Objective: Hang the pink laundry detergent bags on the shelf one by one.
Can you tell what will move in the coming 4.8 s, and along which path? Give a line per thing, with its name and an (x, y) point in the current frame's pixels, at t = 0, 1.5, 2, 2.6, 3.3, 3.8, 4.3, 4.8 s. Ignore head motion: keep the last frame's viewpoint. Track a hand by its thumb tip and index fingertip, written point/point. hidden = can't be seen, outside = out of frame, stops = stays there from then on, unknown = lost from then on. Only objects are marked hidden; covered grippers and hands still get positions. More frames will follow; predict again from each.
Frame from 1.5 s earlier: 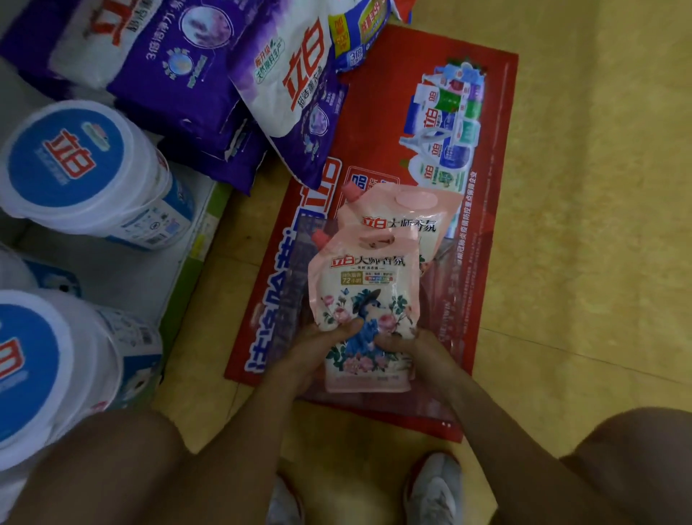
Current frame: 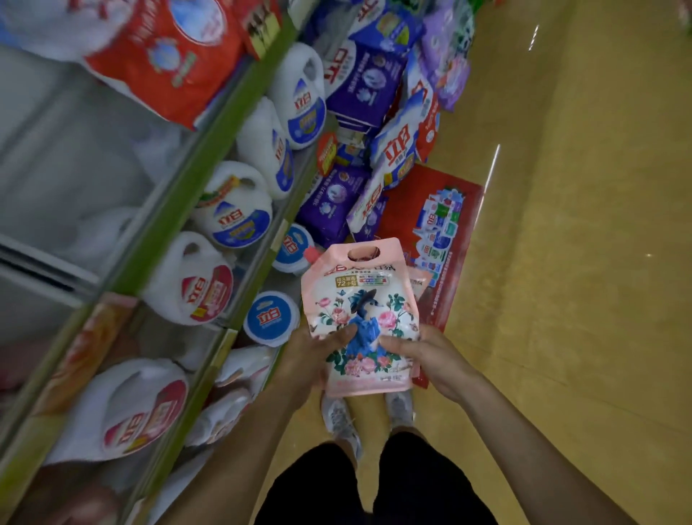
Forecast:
pink laundry detergent pouch: (362, 317) (65, 231) outside hidden hidden hidden hidden hidden
left hand: (354, 331)/(350, 319) (56, 296)/(69, 280) unknown
right hand: (378, 345)/(378, 331) (183, 239)/(183, 234) outside outside unknown

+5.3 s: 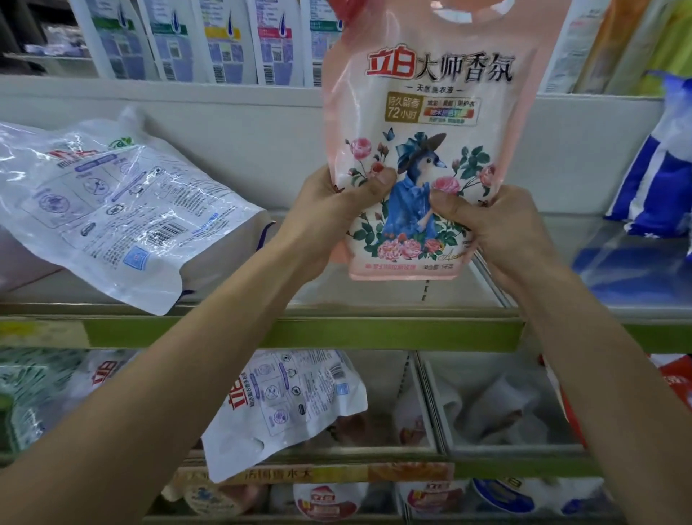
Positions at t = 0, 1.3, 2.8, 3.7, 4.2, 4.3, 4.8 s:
pink laundry detergent pouch: (424, 135) (422, 121) (422, 117) (421, 123) (427, 146) stops
left hand: (392, 183)/(386, 172) (351, 121)/(368, 128) (387, 208)/(378, 188) (382, 202)/(351, 181) (545, 326)/(502, 246) (609, 386)/(571, 297) outside
right hand: (429, 200)/(432, 190) (443, 176)/(437, 170) (478, 163)/(449, 183) (458, 246)/(477, 219) (574, 342)/(557, 299) (625, 398)/(600, 347) outside

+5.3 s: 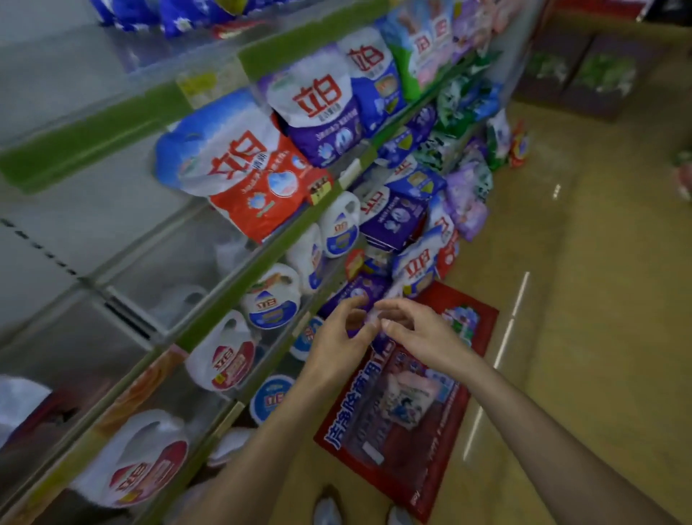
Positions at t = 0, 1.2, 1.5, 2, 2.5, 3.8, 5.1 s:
left hand: (375, 316)/(366, 293) (401, 410)/(401, 399) (397, 416)/(399, 404) (397, 409)/(398, 397) (398, 413)/(392, 398) (401, 390)/(399, 391) (394, 381)/(395, 377)
right hand: (379, 320)/(372, 304) (410, 407)/(409, 402) (404, 413)/(405, 408) (405, 417)/(406, 420) (409, 417)/(413, 410) (405, 407)/(406, 403) (402, 388)/(403, 385)

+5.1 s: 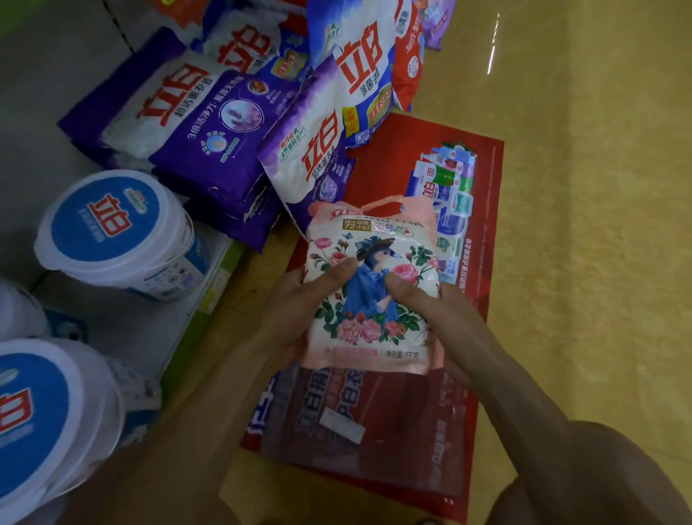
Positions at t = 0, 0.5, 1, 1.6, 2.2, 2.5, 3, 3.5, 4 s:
pink laundry detergent pouch: (371, 287) (368, 420) hidden hidden hidden hidden hidden hidden hidden
left hand: (356, 266)/(357, 256) (346, 449)/(335, 409) unknown
right hand: (385, 280)/(383, 274) (395, 460)/(392, 418) unknown

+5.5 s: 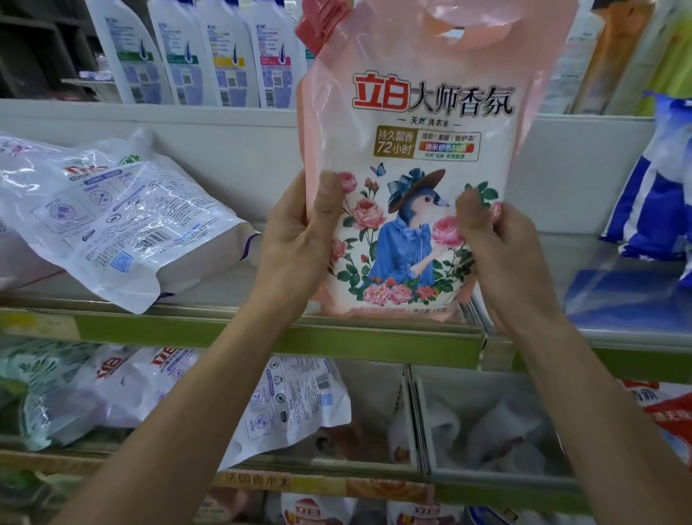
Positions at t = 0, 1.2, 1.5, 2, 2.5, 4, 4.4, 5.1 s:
pink laundry detergent pouch: (416, 157) (413, 165) (412, 165) (412, 165) (412, 167) (414, 153) (412, 153) (424, 252)
left hand: (333, 173)/(352, 175) (314, 177)/(349, 187) (316, 179)/(351, 187) (323, 180)/(356, 186) (320, 184)/(324, 179) (304, 185)/(309, 195) (307, 188)/(314, 195) (278, 239)/(281, 229)
right hand: (463, 195)/(435, 211) (500, 203)/(464, 200) (500, 208)/(471, 196) (494, 209)/(472, 203) (512, 189)/(484, 183) (506, 195)/(485, 214) (489, 222)/(468, 230) (480, 277)/(486, 257)

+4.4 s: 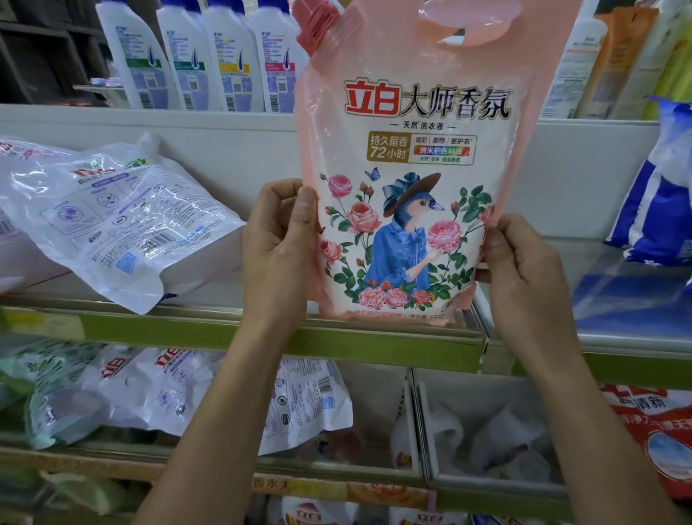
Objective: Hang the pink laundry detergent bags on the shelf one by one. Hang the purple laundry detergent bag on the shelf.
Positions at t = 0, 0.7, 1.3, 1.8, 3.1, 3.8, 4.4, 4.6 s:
pink laundry detergent pouch: (413, 157) (425, 256) stops
purple and white laundry detergent pouch: (301, 403) (301, 403) (301, 403) (301, 403) (326, 414) (360, 395) (351, 391) (354, 388)
left hand: (308, 191)/(314, 199) (278, 241)/(281, 231) (252, 398)/(261, 409) (211, 392)/(220, 387) (255, 409)/(257, 369) (314, 391)/(313, 374) (267, 376)/(277, 377) (272, 385)/(281, 385)
right hand: (490, 225)/(469, 234) (480, 281)/(486, 261) (296, 433)/(282, 422) (289, 456)/(293, 400) (337, 420)/(323, 418) (353, 431)/(355, 423) (368, 394)/(364, 395) (380, 395)/(376, 406)

